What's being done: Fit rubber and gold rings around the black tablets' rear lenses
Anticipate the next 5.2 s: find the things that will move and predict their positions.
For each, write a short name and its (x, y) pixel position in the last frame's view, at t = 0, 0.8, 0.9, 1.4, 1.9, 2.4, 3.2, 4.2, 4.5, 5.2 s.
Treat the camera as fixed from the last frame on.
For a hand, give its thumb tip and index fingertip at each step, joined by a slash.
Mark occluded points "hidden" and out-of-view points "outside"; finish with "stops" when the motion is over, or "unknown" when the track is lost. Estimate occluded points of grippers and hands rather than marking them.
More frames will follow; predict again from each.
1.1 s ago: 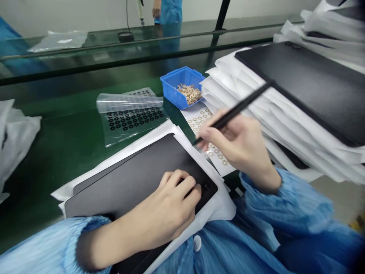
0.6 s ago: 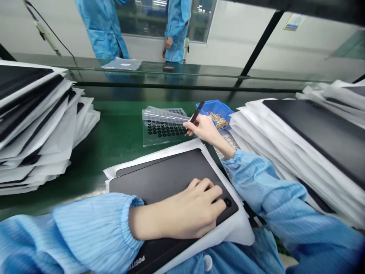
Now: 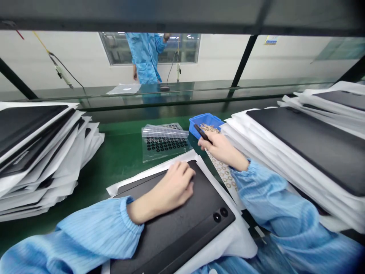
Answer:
black tweezers: (203, 135) (206, 154) (209, 157) (219, 148) (209, 159) (214, 156) (267, 180) (267, 183) (258, 195) (256, 196)
black tablet on white foam sheet: (168, 219) (179, 209) (179, 209) (165, 199) (104, 146) (112, 152) stops
gold ring: hidden hidden hidden hidden hidden hidden hidden (233, 186) (229, 208) (225, 206)
left hand: (191, 183)/(194, 180) (186, 168)/(179, 171) (185, 168)/(181, 166) (161, 143)/(156, 155) (96, 125)/(89, 124) (122, 140)/(115, 133) (224, 200)/(225, 186) (233, 209)/(233, 196) (206, 211)/(219, 205) (208, 229)/(221, 223)
right hand: (201, 141)/(200, 146) (199, 158)/(207, 165) (197, 159)/(204, 165) (207, 154)/(206, 151) (197, 164)/(201, 165) (200, 163)/(203, 163) (249, 173)/(246, 178) (251, 176)/(252, 183) (246, 191)/(245, 198) (240, 193)/(244, 199)

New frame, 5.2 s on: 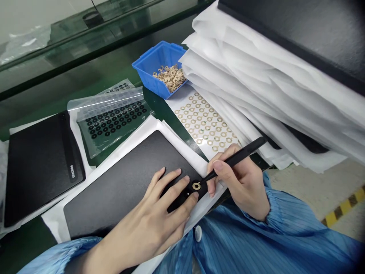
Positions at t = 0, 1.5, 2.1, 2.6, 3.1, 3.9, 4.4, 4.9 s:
black tweezers: (234, 159) (255, 178) (291, 113) (168, 34) (106, 129) (103, 117) (104, 126) (100, 122)
gold ring: (196, 186) (197, 184) (195, 152) hidden hidden hidden hidden hidden
clear sheet of black rings: (111, 119) (111, 119) (111, 119) (111, 119) (109, 118) (119, 121) stops
left hand: (182, 214)/(196, 198) (185, 203)/(199, 187) (180, 200)/(190, 185) (181, 206)/(189, 189) (76, 136)/(79, 144) (103, 137)/(102, 146) (101, 130)/(104, 143) (106, 131)/(109, 138)
right hand: (213, 162)/(219, 167) (218, 179)/(224, 176) (222, 129)/(227, 135) (165, 44)/(158, 38) (103, 144)/(110, 139) (109, 132)/(111, 133) (109, 136)/(113, 138) (103, 131)/(107, 137)

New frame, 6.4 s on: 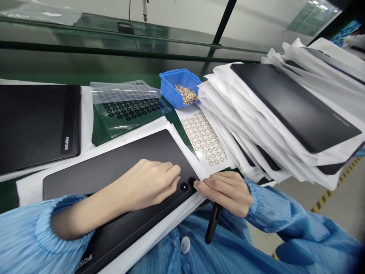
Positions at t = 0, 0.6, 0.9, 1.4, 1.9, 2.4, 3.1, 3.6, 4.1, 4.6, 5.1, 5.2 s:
black tweezers: (214, 221) (203, 201) (209, 226) (252, 177) (240, 184) (242, 183) (238, 175) (239, 177) (238, 177) (235, 168) (235, 171) (236, 172)
left hand: (176, 176)/(169, 183) (176, 177)/(167, 183) (177, 177)/(168, 184) (181, 195)/(195, 184) (181, 198)/(193, 188) stops
right hand: (204, 190)/(195, 187) (208, 179)/(192, 183) (212, 191)/(195, 187) (243, 167)/(217, 172) (205, 178)/(208, 180) (202, 177)/(208, 182) (200, 174)/(206, 180) (199, 173)/(205, 180) (200, 175)/(207, 183) (201, 175)/(206, 172) (198, 178)/(203, 175) (198, 177)/(203, 175)

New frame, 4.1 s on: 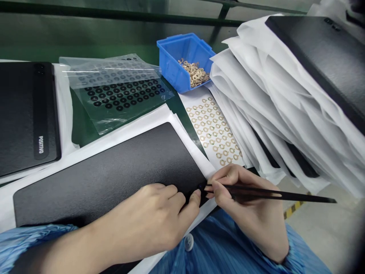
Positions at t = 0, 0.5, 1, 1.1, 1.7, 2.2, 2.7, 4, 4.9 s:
black tweezers: (269, 195) (265, 181) (264, 186) (266, 187) (266, 188) (267, 185) (287, 181) (196, 120) (205, 112)
black tablet on white foam sheet: (114, 190) (114, 190) (114, 190) (114, 190) (114, 190) (114, 190) (114, 190) (135, 194) (151, 188)
left hand: (184, 211)/(200, 195) (184, 210)/(200, 195) (185, 211)/(200, 196) (185, 211)/(199, 196) (184, 209)/(199, 195) (185, 210)/(200, 194) (188, 214)/(197, 200) (142, 136)/(140, 122) (131, 122)/(132, 131)
right hand: (211, 184)/(223, 197) (213, 185)/(220, 183) (210, 188)/(217, 186) (210, 188)/(217, 187) (210, 188)/(217, 186) (213, 185)/(215, 186) (224, 177)/(226, 182) (187, 128)/(195, 135) (186, 121)/(190, 134)

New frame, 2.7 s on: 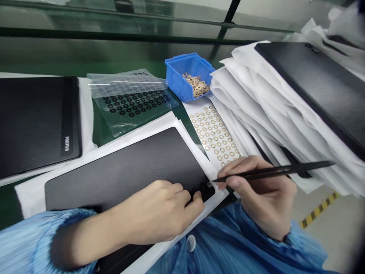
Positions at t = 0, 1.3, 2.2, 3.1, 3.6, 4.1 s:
black tweezers: (273, 172) (199, 125) (207, 118) (244, 134) (244, 136) (243, 137)
black tablet on white foam sheet: (131, 189) (140, 197) (157, 189) (52, 118) (29, 119) (29, 119)
left hand: (192, 208)/(200, 197) (152, 138)/(150, 126) (145, 125)/(145, 133) (4, 82)/outside (212, 173)/(216, 155) (210, 169)/(213, 159)
right hand: (223, 171)/(225, 175) (191, 132)/(198, 139) (191, 125)/(193, 136) (226, 128)/(210, 147) (229, 132)/(225, 137) (225, 132)/(226, 140)

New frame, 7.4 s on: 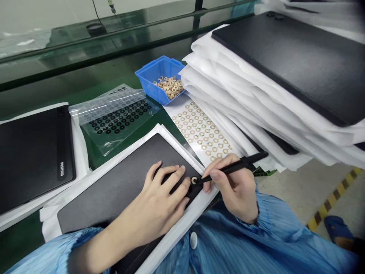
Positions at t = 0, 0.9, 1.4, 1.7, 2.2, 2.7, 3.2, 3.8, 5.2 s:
black tweezers: (233, 167) (213, 79) (234, 83) (229, 105) (257, 89) (245, 103) (237, 110) (242, 125) (191, 115)
left hand: (186, 197)/(191, 183) (196, 189)/(189, 180) (188, 165)/(186, 172) (196, 145)/(192, 150) (166, 55)/(164, 61) (174, 68)/(168, 70) (220, 138)/(234, 137) (220, 170)/(263, 176) (121, 165)/(125, 155)
right hand: (211, 171)/(212, 174) (184, 84)/(193, 93) (201, 89)/(207, 101) (202, 109)/(205, 119) (244, 80)/(227, 101) (244, 106)/(238, 130) (237, 137)/(229, 151) (240, 157)/(227, 161) (175, 118)/(185, 138)

